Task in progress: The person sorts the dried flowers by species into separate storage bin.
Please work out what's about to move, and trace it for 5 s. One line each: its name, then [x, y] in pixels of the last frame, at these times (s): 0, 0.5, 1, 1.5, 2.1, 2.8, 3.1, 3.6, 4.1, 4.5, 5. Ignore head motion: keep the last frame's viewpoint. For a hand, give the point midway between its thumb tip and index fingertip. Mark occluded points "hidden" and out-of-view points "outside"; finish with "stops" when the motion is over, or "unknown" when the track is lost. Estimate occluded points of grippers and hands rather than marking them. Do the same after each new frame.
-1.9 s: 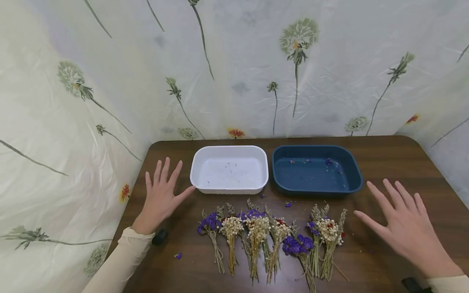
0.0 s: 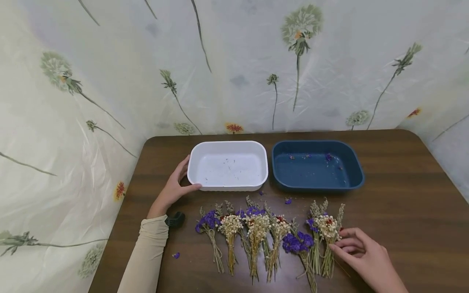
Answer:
white dried flower bunch: [330, 238] [329, 239] [329, 239] [331, 236] [320, 220] [298, 199] [283, 187] [259, 168] [237, 157] [227, 157] [220, 160]
right hand: [337, 237] [338, 235] [338, 237] [341, 233] [329, 216] [306, 193] [292, 182] [269, 165] [247, 155] [235, 153] [230, 158]

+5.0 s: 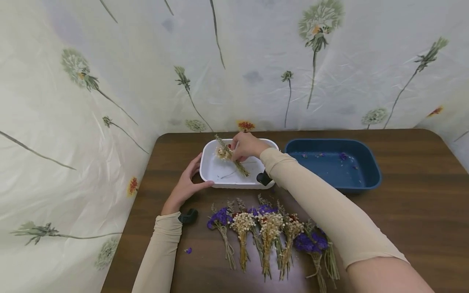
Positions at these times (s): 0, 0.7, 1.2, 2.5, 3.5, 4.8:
right hand: [242, 156] [239, 162] [241, 163] [252, 150] [292, 201] [299, 240]

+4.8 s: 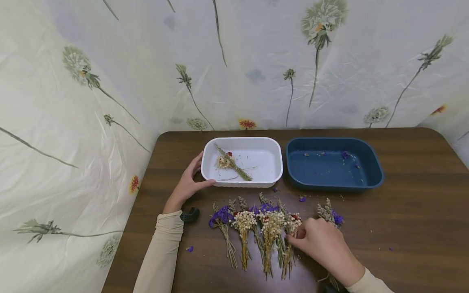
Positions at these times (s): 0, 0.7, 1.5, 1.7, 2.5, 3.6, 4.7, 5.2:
white dried flower bunch: [291, 234] [298, 231] [300, 213] [298, 210] [288, 191] [261, 161] [246, 155] [246, 156]
right hand: [300, 239] [304, 232] [308, 217] [306, 214] [297, 195] [271, 164] [256, 156] [258, 158]

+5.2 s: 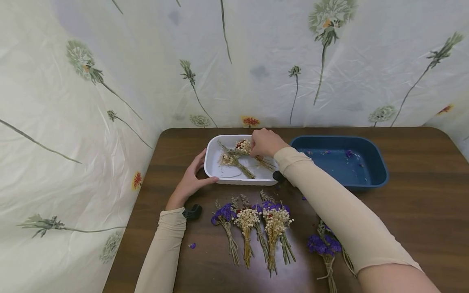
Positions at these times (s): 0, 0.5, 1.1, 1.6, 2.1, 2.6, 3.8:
right hand: [261, 156] [261, 156] [261, 156] [260, 144] [267, 141] [275, 154] [286, 226]

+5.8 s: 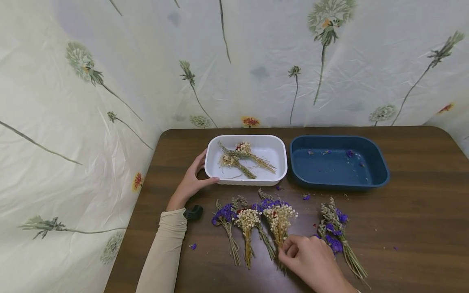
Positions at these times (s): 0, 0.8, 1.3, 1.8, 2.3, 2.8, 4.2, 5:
white dried flower bunch: [280, 230] [280, 230] [280, 231] [284, 220] [287, 198] [281, 174] [256, 155] [257, 154]
right hand: [289, 249] [290, 241] [291, 242] [296, 231] [298, 206] [293, 183] [268, 158] [272, 157]

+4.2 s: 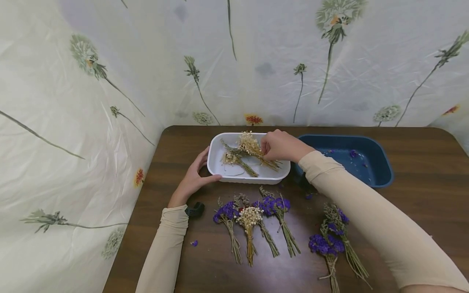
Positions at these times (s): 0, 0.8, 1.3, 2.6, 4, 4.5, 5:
white dried flower bunch: [259, 153] [260, 153] [259, 154] [256, 162] stops
right hand: [272, 156] [275, 155] [275, 157] [274, 158] [270, 179] [267, 210] [263, 232]

